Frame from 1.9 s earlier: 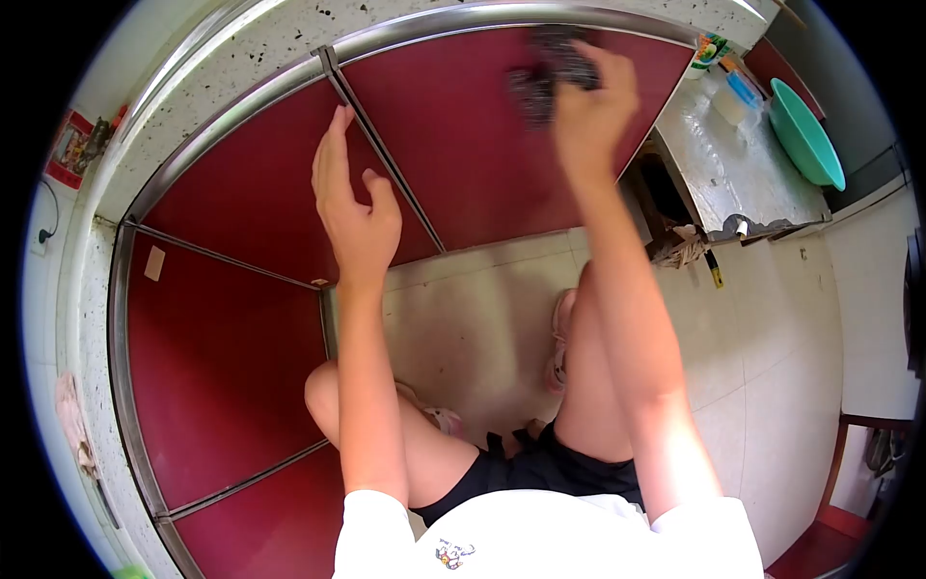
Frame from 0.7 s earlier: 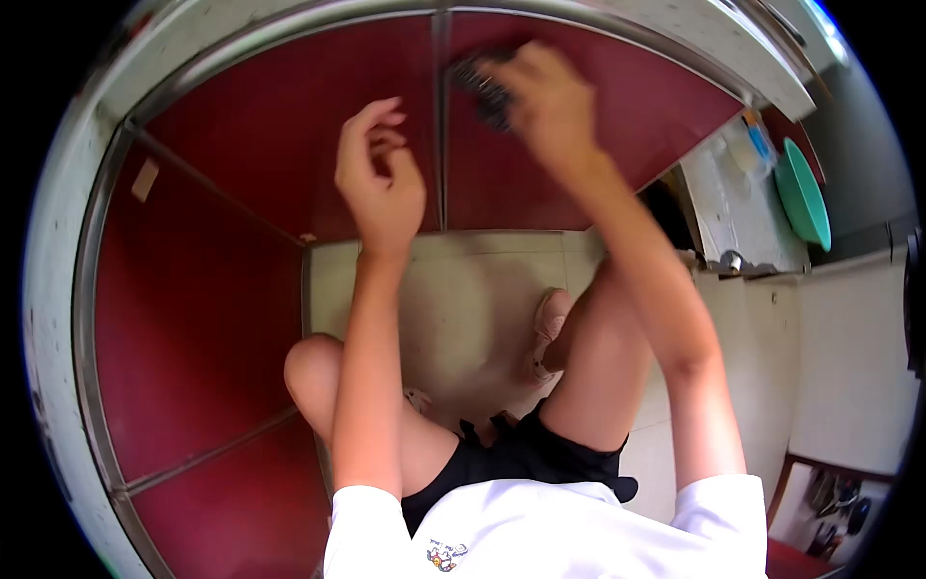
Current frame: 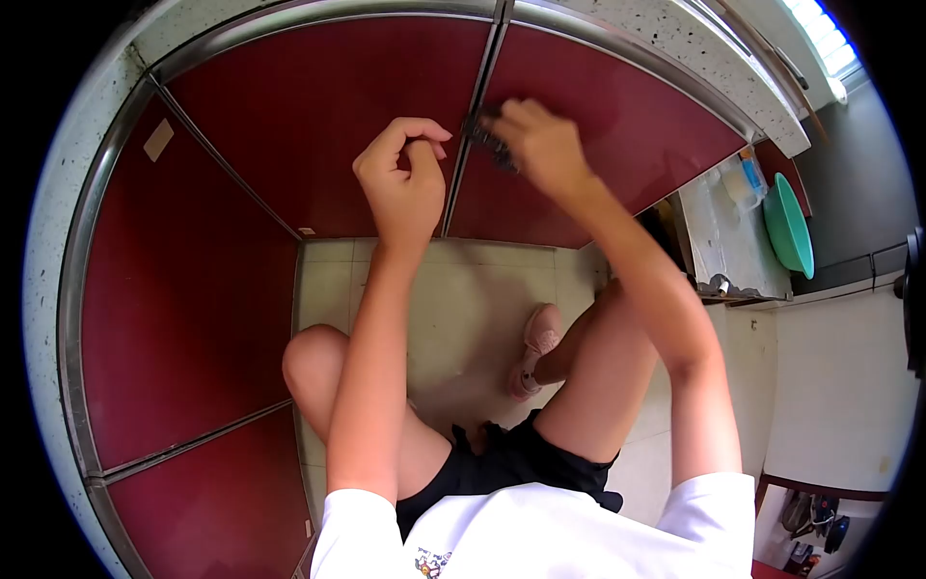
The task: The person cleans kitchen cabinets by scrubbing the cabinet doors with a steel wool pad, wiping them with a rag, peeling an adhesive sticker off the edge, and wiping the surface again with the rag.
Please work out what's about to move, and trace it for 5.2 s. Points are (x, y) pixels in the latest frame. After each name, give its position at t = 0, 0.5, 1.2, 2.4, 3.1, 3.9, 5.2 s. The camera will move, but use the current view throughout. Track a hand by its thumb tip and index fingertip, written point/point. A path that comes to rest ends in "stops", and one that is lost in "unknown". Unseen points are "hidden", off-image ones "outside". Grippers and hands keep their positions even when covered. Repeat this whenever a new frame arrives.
steel wool pad: (491, 139) (524, 72) (530, 72) (509, 94) (498, 103) (487, 81) (494, 146)
left hand: (415, 138)/(442, 130) (433, 145)/(459, 139) (499, 188)/(529, 152) (523, 182)/(525, 140) (524, 201)/(530, 159) (507, 211)/(512, 168) (471, 98)/(562, 51)
right hand: (518, 140)/(486, 119) (553, 82)/(529, 48) (557, 83)/(529, 52) (535, 85)/(528, 49) (521, 95)/(515, 66) (518, 72)/(525, 44) (512, 146)/(501, 124)

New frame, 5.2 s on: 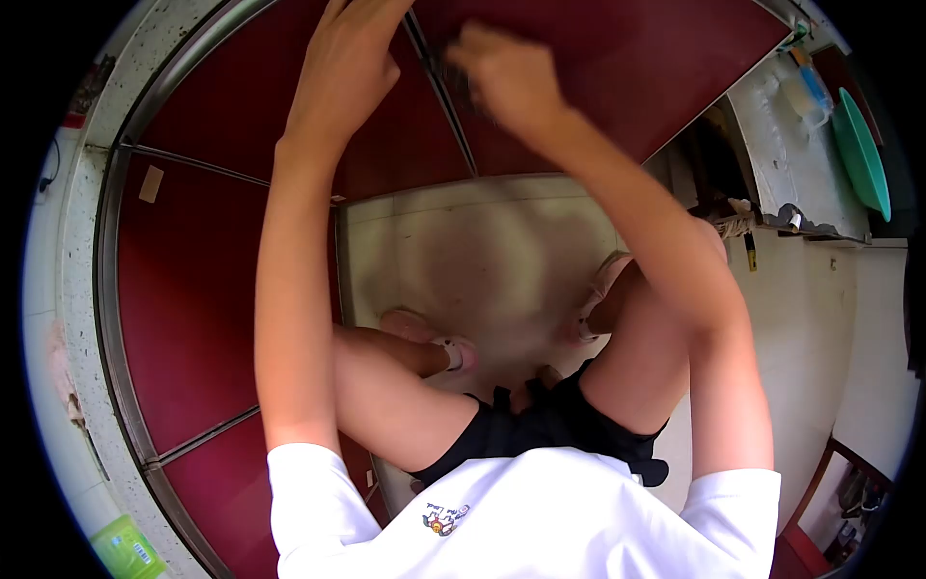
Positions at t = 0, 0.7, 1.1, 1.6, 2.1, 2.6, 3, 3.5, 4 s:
steel wool pad: (457, 75) (446, 69) (512, 61) (543, 69) (603, 62) (651, 91) (728, 64) hidden hidden
left hand: (374, 43)/outside (379, 51)/outside (394, 28)/outside (392, 38)/outside (424, 29)/outside (425, 28)/outside (444, 9)/outside (466, 68)/(480, 10) (384, 117)/(398, 92)
right hand: (481, 69)/(455, 50) (454, 62)/(440, 53) (528, 61)/(514, 56) (580, 63)/(564, 49) (647, 70)/(641, 39) (709, 57)/(648, 21) (779, 68)/outside unknown

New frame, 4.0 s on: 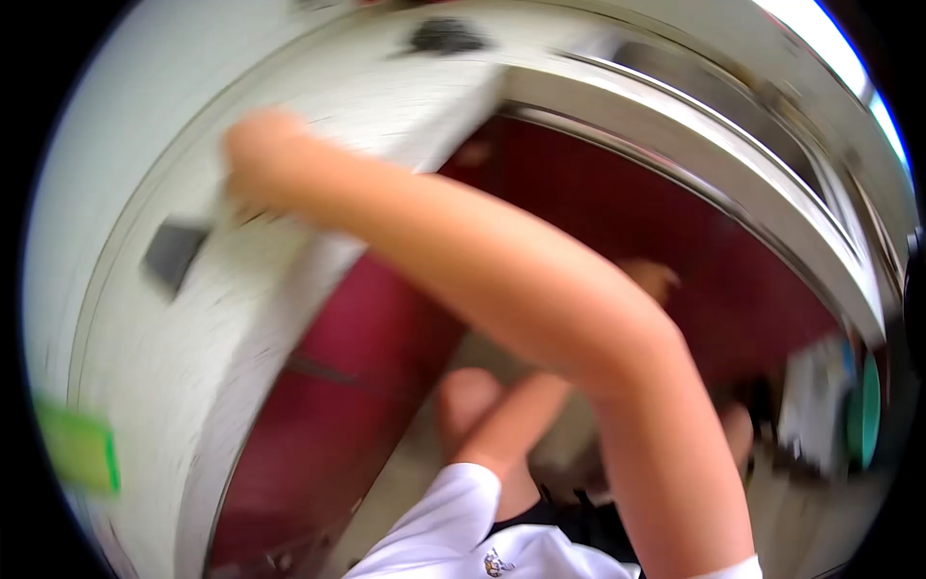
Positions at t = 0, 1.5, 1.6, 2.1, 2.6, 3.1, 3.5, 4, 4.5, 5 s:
beige rag: (252, 200) (712, 224) (716, 238) (833, 330) (753, 266) (731, 292) (791, 329) (712, 255) (660, 323) (765, 288)
left hand: (657, 294)/(666, 284) (638, 314)/(650, 318) (643, 315)/(654, 318) (623, 320)/(632, 325) (635, 302)/(652, 304) (705, 284)/(741, 253) (684, 276)/(733, 256) (622, 270)/(668, 239) (635, 285)/(669, 269) (647, 287)/(681, 280)
right hand: (238, 202)/(259, 183) (698, 246)/(721, 220) (710, 259)/(709, 235) (815, 335)/(846, 328) (729, 259)/(763, 242) (719, 307)/(709, 289) (786, 354)/(788, 327) (706, 259)/(701, 233) (653, 340)/(639, 320) (770, 290)/(769, 267)

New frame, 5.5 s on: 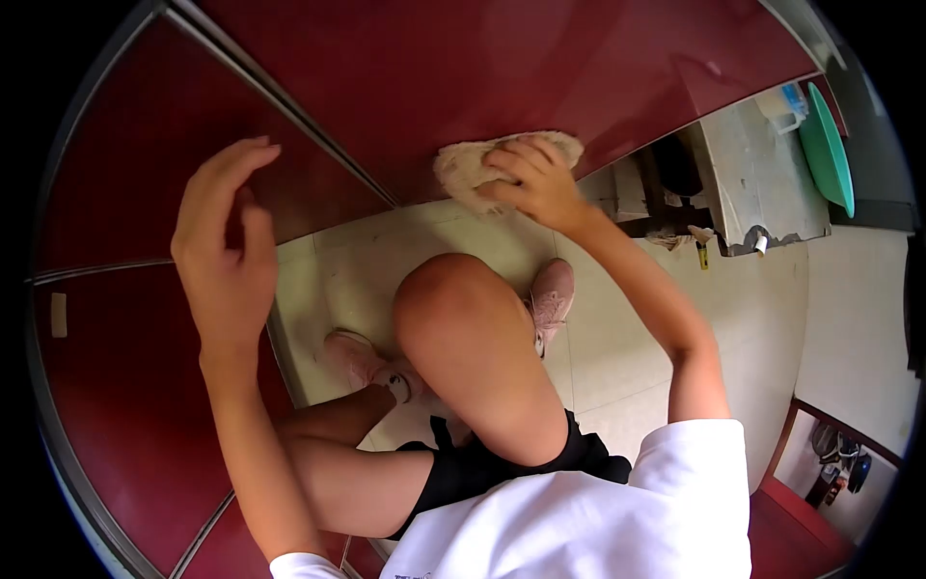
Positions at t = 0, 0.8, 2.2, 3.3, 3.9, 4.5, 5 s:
beige rag: (499, 168) (578, 169) (713, 101) (351, 221) (421, 202) (441, 186) (435, 155)
left hand: (237, 202)/(266, 143) (346, 174)/(406, 98) (373, 182)/(426, 107) (291, 178)/(334, 146) (321, 211)/(403, 171) (241, 193)/(382, 157) (346, 229)/(403, 186)
right hand: (502, 192)/(481, 185) (566, 188)/(565, 188) (690, 106)/(752, 93) (432, 282)/(345, 216) (415, 232)/(443, 131) (442, 158)/(442, 111) (462, 178)/(425, 101)

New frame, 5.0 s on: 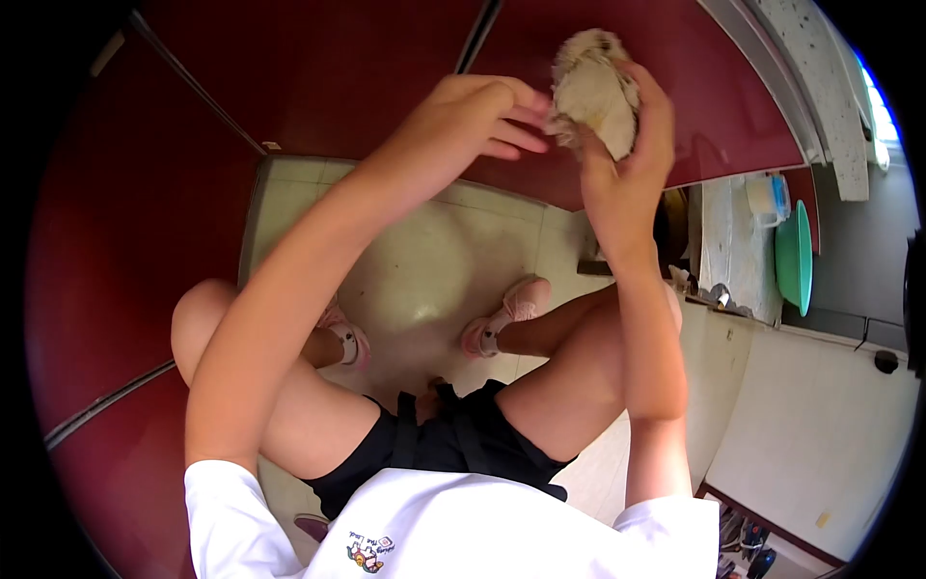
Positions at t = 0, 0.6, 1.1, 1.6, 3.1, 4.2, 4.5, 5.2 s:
beige rag: (593, 96) (519, 39) (541, 48) (470, 103) (552, 160) (578, 194) (630, 182) (636, 164)
left hand: (523, 97)/(549, 106) (379, 11)/outside (477, 3)/outside (481, 13)/outside (540, 57)/outside (536, 53)/outside (529, 50)/outside (545, 59)/outside
right hand: (592, 120)/(618, 64) (497, 78)/(461, 46) (531, 83)/(518, 48) (448, 107)/(445, 94) (542, 176)/(564, 163) (580, 190)/(597, 196) (616, 171)/(651, 190) (631, 163)/(648, 166)

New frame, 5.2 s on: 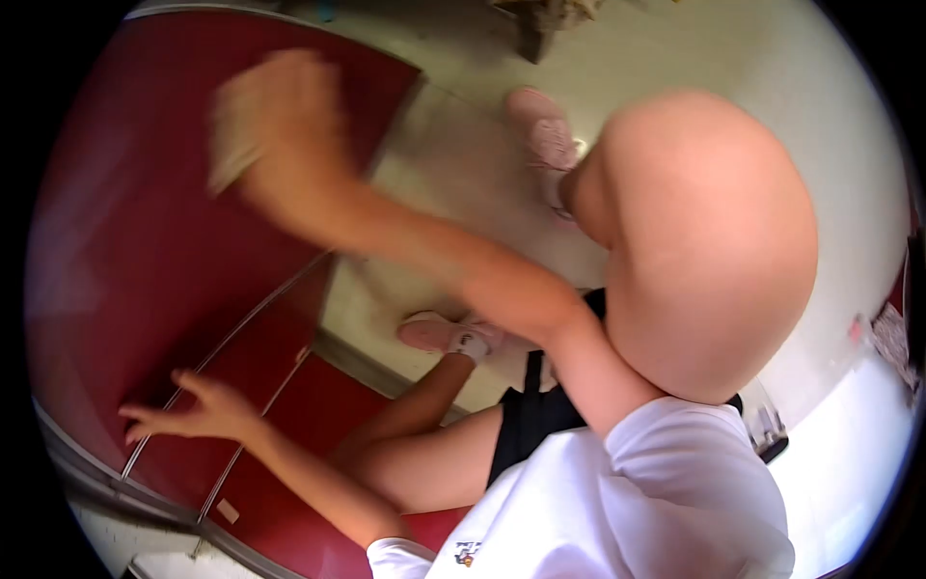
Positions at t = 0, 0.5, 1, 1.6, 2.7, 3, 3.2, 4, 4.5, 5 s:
beige rag: (243, 127) (396, 87) (264, 268) (339, 172) (292, 268) (273, 253) (277, 251) (300, 206) (384, 107) (387, 126)
left hand: (170, 364)/(121, 404) (173, 368)/(123, 401) (174, 384)/(124, 405) (180, 396)/(135, 399) (175, 381)/(125, 382) (175, 375)/(121, 388) (175, 373)/(122, 389) (168, 363)/(114, 396) (171, 365)/(118, 395) (170, 363)/(118, 390)
right hand: (248, 127)/(242, 102) (364, 107)/(381, 81) (265, 289)/(250, 290) (330, 176)/(344, 152) (290, 251)/(284, 245) (276, 227)/(268, 227) (275, 232)/(275, 233) (294, 187)/(317, 163) (373, 101)/(394, 77) (389, 104)/(394, 98)

